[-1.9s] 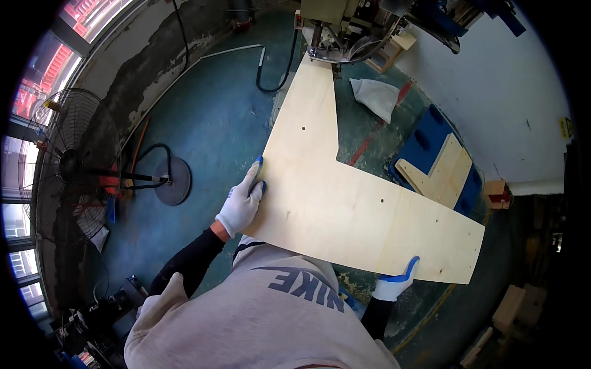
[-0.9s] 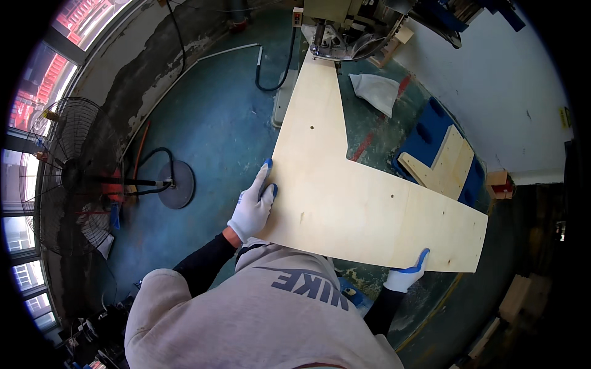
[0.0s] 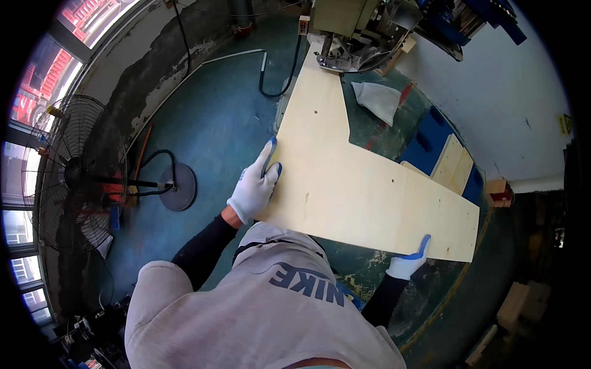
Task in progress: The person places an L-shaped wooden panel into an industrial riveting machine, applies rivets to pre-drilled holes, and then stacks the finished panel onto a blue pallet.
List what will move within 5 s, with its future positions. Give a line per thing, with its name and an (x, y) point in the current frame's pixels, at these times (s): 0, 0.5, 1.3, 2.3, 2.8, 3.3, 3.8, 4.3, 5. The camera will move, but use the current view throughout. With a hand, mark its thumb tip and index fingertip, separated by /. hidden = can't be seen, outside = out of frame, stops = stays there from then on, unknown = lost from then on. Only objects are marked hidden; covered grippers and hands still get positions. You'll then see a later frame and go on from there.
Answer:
L-shaped plywood panel: (353, 186) (358, 127) (354, 135) (314, 140) (285, 96) (295, 89) (297, 89) (281, 92) (235, 82)
left hand: (278, 165)/(272, 140) (291, 100)/(287, 84) (287, 109)/(284, 94) (238, 117)/(235, 102) (212, 74)/(212, 64) (232, 67)/(230, 57) (235, 69)/(232, 54) (214, 74)/(212, 59) (173, 73)/(174, 61)
right hand: (430, 234)/(424, 219) (430, 182)/(424, 172) (425, 191)/(419, 181) (403, 187)/(393, 177) (369, 145)/(362, 136) (371, 139)/(366, 133) (372, 139)/(368, 133) (400, 166)/(395, 156) (350, 143)/(346, 134)

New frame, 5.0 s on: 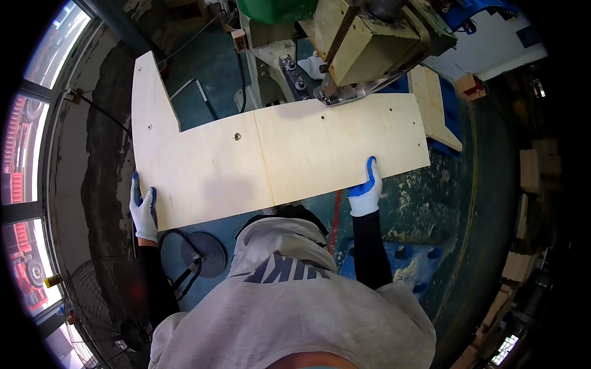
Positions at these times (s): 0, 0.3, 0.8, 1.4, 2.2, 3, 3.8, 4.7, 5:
L-shaped plywood panel: (231, 164) (230, 155) (234, 151) (232, 148) (224, 144) (191, 198) (179, 173) (172, 182) (162, 194)
left hand: (149, 191)/(137, 175) (149, 179)/(138, 165) (155, 173)/(142, 160) (148, 171)/(137, 157) (137, 167)/(124, 152) (116, 222)/(105, 209) (113, 201)/(105, 189) (106, 214)/(97, 203) (105, 229)/(96, 221)
right hand: (375, 160)/(364, 150) (373, 145)/(363, 137) (376, 143)/(365, 135) (373, 146)/(364, 138) (399, 144)/(389, 134) (365, 177)/(352, 168) (349, 154)/(345, 147) (353, 152)/(342, 142) (335, 141)/(330, 133)

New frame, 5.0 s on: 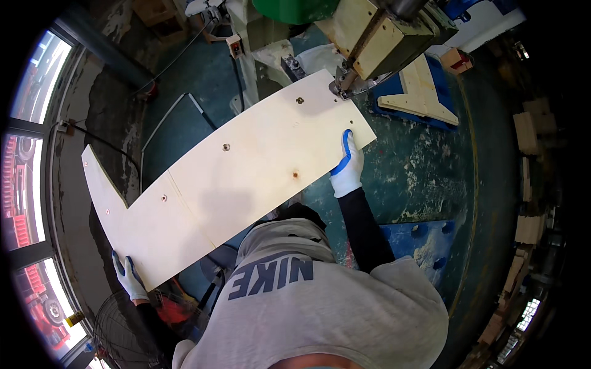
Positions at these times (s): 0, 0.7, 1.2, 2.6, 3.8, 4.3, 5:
L-shaped plywood panel: (187, 212) (182, 196) (177, 196) (175, 196) (494, 152) (502, 90) (429, 77)
left hand: (125, 259)/(115, 252) (115, 242)/(104, 233) (118, 248)/(107, 241) (113, 251)/(102, 245) (440, 154)/(433, 148) (469, 98)/(462, 93) (416, 88)/(406, 87)
right hand: (352, 134)/(344, 126) (333, 144)/(330, 142) (330, 127)/(324, 125) (325, 123)/(318, 119) (472, 170)/(474, 166) (487, 110)/(485, 107) (429, 95)/(428, 95)

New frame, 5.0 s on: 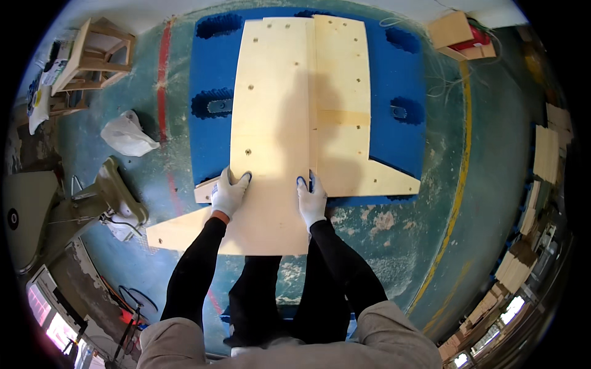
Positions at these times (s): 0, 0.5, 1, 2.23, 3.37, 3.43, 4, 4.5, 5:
L-shaped plywood panel: (272, 157) (280, 133) (285, 131) (264, 148) stops
L-shaped plywood panel: hidden hidden hidden outside outside outside outside (166, 344) (137, 328)
left hand: (249, 175)/(233, 168) (263, 133)/(241, 128) (274, 151)/(254, 140) (243, 357)/(248, 356) outside outside outside (175, 365)/(153, 356) (140, 351)/(138, 344)
right hand: (299, 179)/(305, 170) (361, 135)/(379, 129) (369, 147)/(382, 137) (237, 337)/(237, 331) outside outside outside (169, 333)/(167, 328) (185, 353)/(181, 341)

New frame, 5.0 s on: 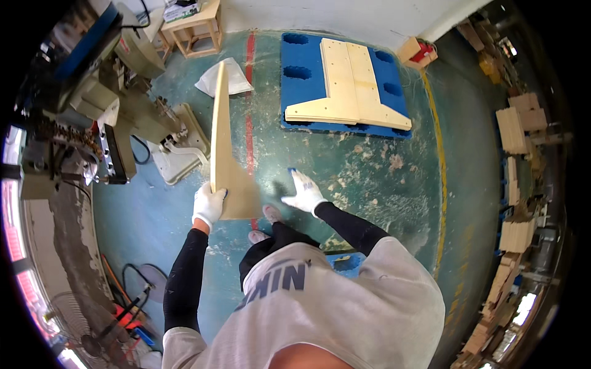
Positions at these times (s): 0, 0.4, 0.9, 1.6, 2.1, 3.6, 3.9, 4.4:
L-shaped plywood panel: (226, 171) (327, 102) (261, 163) (173, 187) (164, 185) (182, 200) (179, 201) (185, 210)
left hand: (223, 190)/(221, 186) (253, 212)/(265, 156) (147, 213)/(147, 200) (94, 220)/(93, 210) (93, 205)/(94, 194) (89, 211)/(95, 209) (84, 215)/(94, 216) (93, 194)/(104, 193)
right hand: (285, 200)/(292, 169) (293, 142)/(316, 126) (338, 180)/(332, 160) (231, 190)/(231, 175) (234, 189)/(233, 175) (226, 224)/(225, 210) (232, 238)/(235, 221) (242, 253)/(250, 234)

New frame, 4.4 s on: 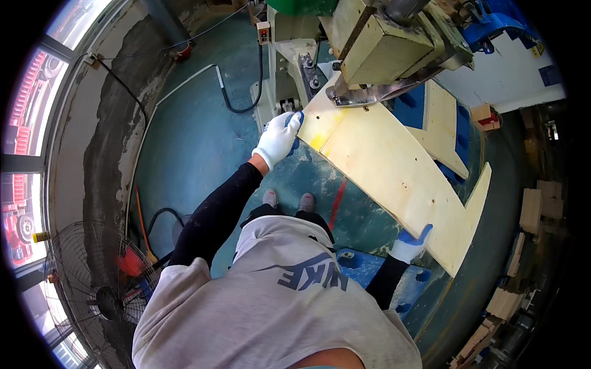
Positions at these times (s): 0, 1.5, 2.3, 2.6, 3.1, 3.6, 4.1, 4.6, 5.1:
L-shaped plywood panel: (414, 183) (420, 183) (419, 178) (423, 177) (378, 180) (355, 149) (363, 141) (364, 145) (350, 158)
left hand: (301, 116)/(298, 123) (315, 95)/(313, 102) (317, 101)/(313, 109) (315, 100)/(312, 107) (218, 172)/(224, 168) (188, 131)/(193, 130) (209, 114)/(212, 117) (211, 108)/(215, 113) (180, 125)/(189, 127)
right hand: (432, 226)/(428, 215) (426, 224)/(426, 215) (430, 224)/(428, 215) (434, 220)/(432, 210) (401, 209)/(395, 196) (381, 175)/(374, 165) (387, 166)/(382, 158) (394, 172)/(388, 162) (415, 202)/(409, 189)

